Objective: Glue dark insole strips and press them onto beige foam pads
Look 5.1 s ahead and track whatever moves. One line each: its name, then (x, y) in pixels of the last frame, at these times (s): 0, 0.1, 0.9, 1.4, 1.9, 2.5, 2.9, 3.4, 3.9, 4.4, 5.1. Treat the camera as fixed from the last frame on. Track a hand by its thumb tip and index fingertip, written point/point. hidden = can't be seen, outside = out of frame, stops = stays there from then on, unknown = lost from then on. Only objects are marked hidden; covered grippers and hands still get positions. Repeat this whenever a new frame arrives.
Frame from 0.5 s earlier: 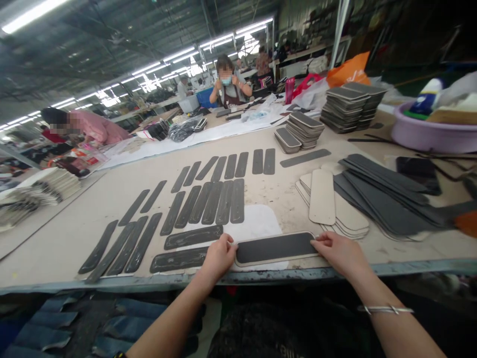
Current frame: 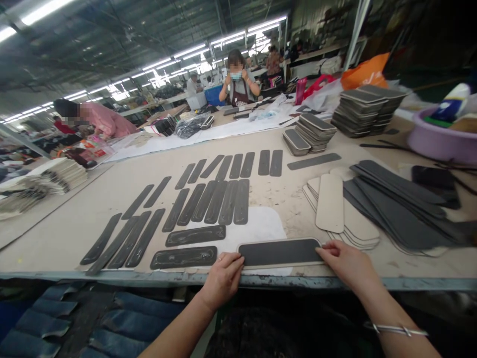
left hand: (240, 268)/(247, 259) (240, 267)/(247, 259) (240, 267)/(247, 259) (239, 268)/(247, 260) (238, 268)/(242, 260) (240, 269)/(246, 265) (241, 267)/(247, 267) (240, 266)/(245, 266) (309, 281)/(300, 247) (254, 276)/(255, 249) (251, 270)/(255, 249)
right hand: (319, 249)/(324, 251) (320, 249)/(324, 251) (319, 249)/(324, 251) (321, 247)/(325, 244) (260, 276)/(257, 249) (260, 275)/(259, 250) (245, 282)/(245, 250) (298, 263)/(302, 239) (299, 264)/(303, 239) (297, 262)/(305, 238) (303, 269)/(308, 240)

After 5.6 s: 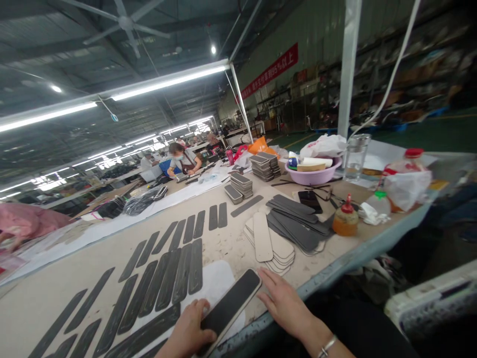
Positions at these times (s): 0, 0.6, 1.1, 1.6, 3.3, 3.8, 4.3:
dark insole strip on beige foam pad: (230, 306) (231, 290) (286, 254) (294, 233) hidden hidden (287, 236)
beige foam pad: (262, 237) (262, 237) (262, 237) (263, 236) hidden hidden (226, 320)
left hand: (206, 334)/(208, 312) (218, 299)/(210, 312) (263, 274)/(262, 275) (269, 255)/(256, 245) (149, 325)/(153, 325) (98, 357)/outside outside
right hand: (261, 294)/(257, 272) (268, 270)/(263, 265) (294, 249)/(293, 237) (302, 228)/(304, 221) unknown

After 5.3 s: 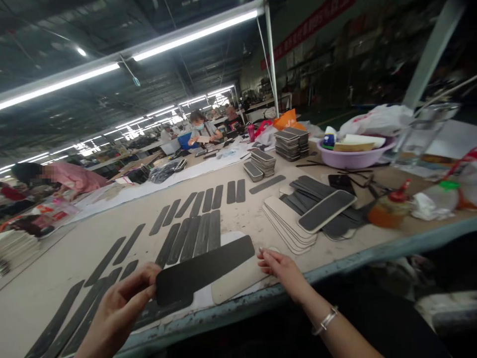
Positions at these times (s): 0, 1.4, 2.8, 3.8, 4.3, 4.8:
dark insole strip: (206, 270) (249, 275) stops
left hand: (157, 284)/(153, 295) (211, 290)/(213, 296) (215, 289)/(213, 286) (216, 302)/(222, 297) stops
right hand: (264, 253)/(258, 253) (281, 257)/(286, 266) stops

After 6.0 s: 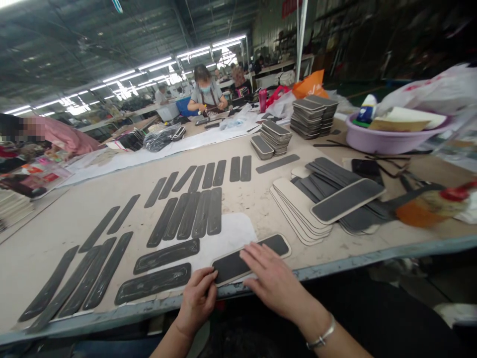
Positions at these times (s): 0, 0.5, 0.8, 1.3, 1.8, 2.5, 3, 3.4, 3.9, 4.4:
beige foam pad: (250, 265) (245, 267) (247, 267) (253, 259) (252, 263) (251, 259) (267, 279) (274, 273) (338, 196) (374, 198)
dark insole strip: (248, 259) (243, 259) (245, 258) (251, 255) (250, 255) (248, 258) (264, 277) (271, 271) (335, 195) (368, 198)
left hand: (212, 283)/(219, 274) (213, 281)/(219, 275) (209, 282)/(215, 276) (274, 290)/(264, 254) (227, 279)/(228, 258) (233, 274)/(224, 276) (256, 289)/(253, 290) (261, 280)/(256, 285) (331, 197)/(325, 199) (305, 211)/(302, 202)
right hand: (248, 281)/(242, 255) (264, 261)/(266, 237) (268, 257)/(271, 235) (270, 258)/(272, 235) (271, 254)/(274, 233) (282, 241)/(284, 224) (303, 234)/(298, 241) (315, 229)/(301, 232) (381, 217)/(396, 203) (393, 216)/(399, 200)

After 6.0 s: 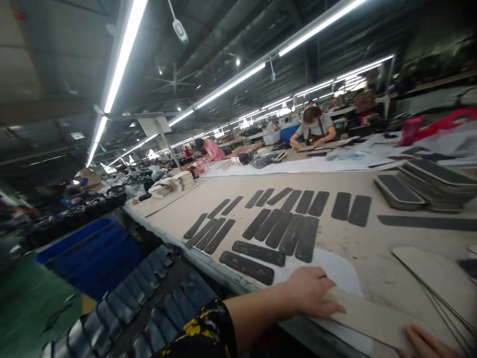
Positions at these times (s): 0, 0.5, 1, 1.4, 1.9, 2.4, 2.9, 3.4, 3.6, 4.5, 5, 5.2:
beige foam pad: (373, 318) (363, 313) (354, 309) (348, 306) (370, 324) (370, 324) (370, 324) (370, 324) (370, 324) (366, 310) (359, 305) (359, 305)
dark insole strip: (220, 236) (219, 236) (220, 235) (227, 225) (341, 296) (377, 307) (356, 307) (357, 306) (355, 305) (359, 304) (355, 303) (354, 302)
left hand: (343, 314)/(330, 287) (213, 251)/(213, 252) (211, 253)/(211, 255) (214, 232)/(214, 232) (290, 265)/(285, 265) (311, 267)/(307, 272) (298, 273)/(297, 280) (300, 277)/(298, 283) (301, 281)/(298, 283) (296, 290)/(300, 285) (298, 297)/(305, 295) (298, 297)/(304, 297)

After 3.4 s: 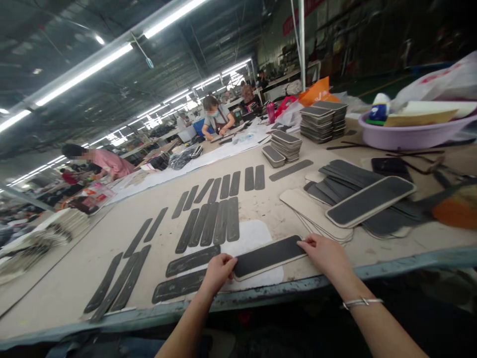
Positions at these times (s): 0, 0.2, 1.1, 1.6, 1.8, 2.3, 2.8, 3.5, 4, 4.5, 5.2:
beige foam pad: (270, 267) (270, 267) (264, 261) (261, 260) (261, 260) (258, 261) (260, 261) (256, 254) (262, 261) (269, 261) (271, 263)
dark insole strip: (268, 256) (266, 256) (265, 252) (262, 253) (262, 253) (260, 253) (262, 254) (258, 253) (261, 254) (268, 252) (268, 254)
left hand: (232, 259)/(233, 265) (234, 262)/(233, 266) (231, 275)/(233, 268) (233, 280)/(238, 274) (234, 280)/(238, 275) (234, 280)/(238, 280) (233, 281)/(238, 272) (234, 280)/(239, 273) (234, 279)/(240, 273) (255, 283)/(254, 259) (247, 280)/(242, 260)
right hand: (300, 242)/(305, 248) (299, 242)/(305, 247) (299, 243)/(306, 247) (299, 242)/(307, 247) (298, 241)/(305, 247) (298, 242)/(306, 247) (297, 243)/(306, 248) (258, 272)/(258, 246) (283, 257)/(287, 237) (286, 256)/(291, 236) (287, 255)/(291, 236)

